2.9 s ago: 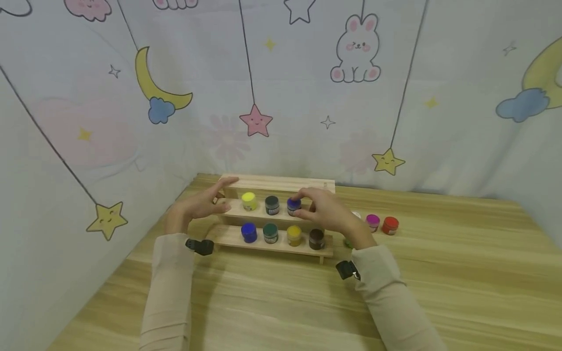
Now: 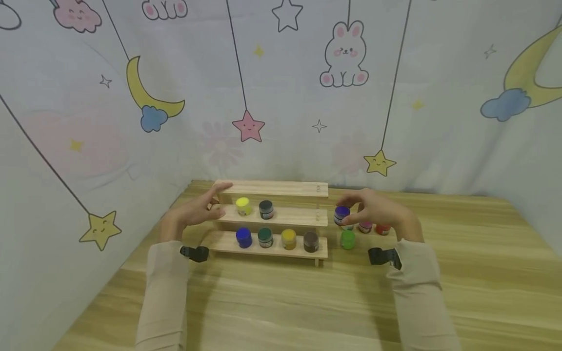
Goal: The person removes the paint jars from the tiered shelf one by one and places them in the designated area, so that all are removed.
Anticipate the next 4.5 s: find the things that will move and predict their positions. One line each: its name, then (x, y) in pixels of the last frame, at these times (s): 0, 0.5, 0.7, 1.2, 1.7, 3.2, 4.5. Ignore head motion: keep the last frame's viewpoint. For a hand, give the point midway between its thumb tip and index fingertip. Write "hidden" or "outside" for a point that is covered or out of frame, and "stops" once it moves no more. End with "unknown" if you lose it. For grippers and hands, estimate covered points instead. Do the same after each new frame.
purple paint jar: (342, 215) (355, 218) (359, 222) (366, 231) (367, 240) stops
right hand: (332, 214) (346, 218) (349, 222) (357, 232) (358, 239) (326, 212) (264, 211)

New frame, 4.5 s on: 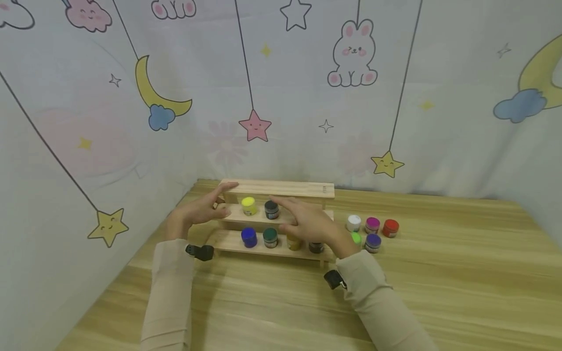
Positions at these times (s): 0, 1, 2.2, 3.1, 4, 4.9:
black paint jar: (271, 210) (284, 214) (322, 216) (368, 217) (391, 236) (392, 245)
right hand: (269, 211) (273, 214) (313, 215) (359, 216) (382, 235) (384, 242)

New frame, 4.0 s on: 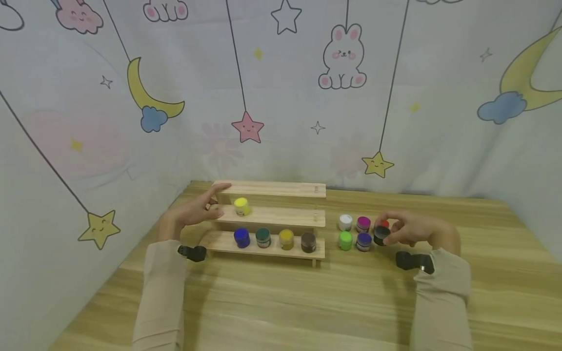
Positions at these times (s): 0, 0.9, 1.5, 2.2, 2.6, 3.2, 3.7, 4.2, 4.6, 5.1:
bright yellow paint jar: (241, 207) (241, 207) (241, 207) (241, 207) (241, 207) (241, 207) (241, 207) (241, 207) (245, 209) (264, 213)
right hand: (373, 234) (375, 241) (370, 225) (334, 206) (310, 202) (281, 213) (257, 210) (238, 207) (239, 210) (255, 210)

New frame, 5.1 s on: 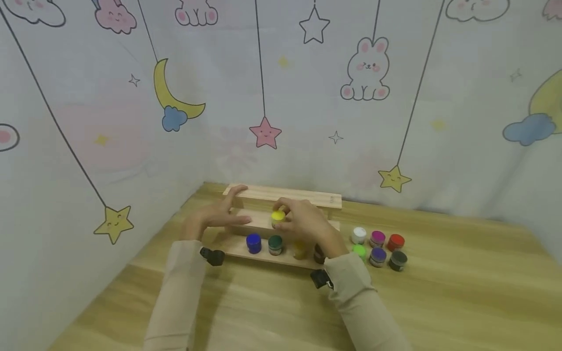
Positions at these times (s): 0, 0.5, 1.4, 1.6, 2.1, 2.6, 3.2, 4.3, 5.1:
bright yellow paint jar: (278, 219) (294, 219) (341, 223) (357, 225) (396, 242) (420, 256) (421, 265) hidden (419, 266)
right hand: (269, 216) (285, 217) (331, 222) (346, 223) (383, 239) (406, 253) (405, 258) (342, 239) (315, 254)

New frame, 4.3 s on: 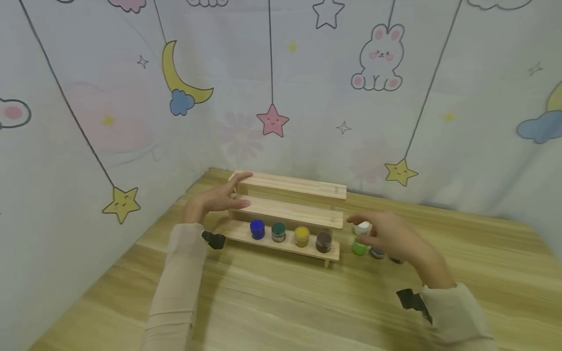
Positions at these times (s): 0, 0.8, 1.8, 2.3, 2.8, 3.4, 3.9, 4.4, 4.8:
brown paint jar: (324, 242) (324, 242) (355, 260) stops
ochre yellow paint jar: (301, 236) (301, 236) (301, 236) (301, 236) (301, 236) (301, 236) (313, 242) (345, 244) (378, 253)
right hand: (345, 229) (317, 242) (348, 258) (350, 262) (315, 241) (294, 239) (303, 245) (335, 248) (368, 255)

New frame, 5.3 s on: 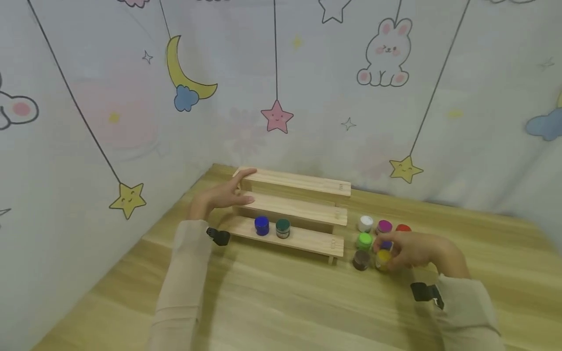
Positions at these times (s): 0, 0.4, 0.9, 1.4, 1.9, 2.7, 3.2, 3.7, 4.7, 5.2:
dark green paint jar: (283, 228) (283, 228) (283, 228) (283, 228) (288, 233) (327, 229) (380, 227) (406, 254) (405, 268) (405, 268)
right hand: (374, 261) (370, 254) (307, 221) (276, 226) (280, 231) (318, 228) (371, 227) (397, 252) (399, 262) (368, 232)

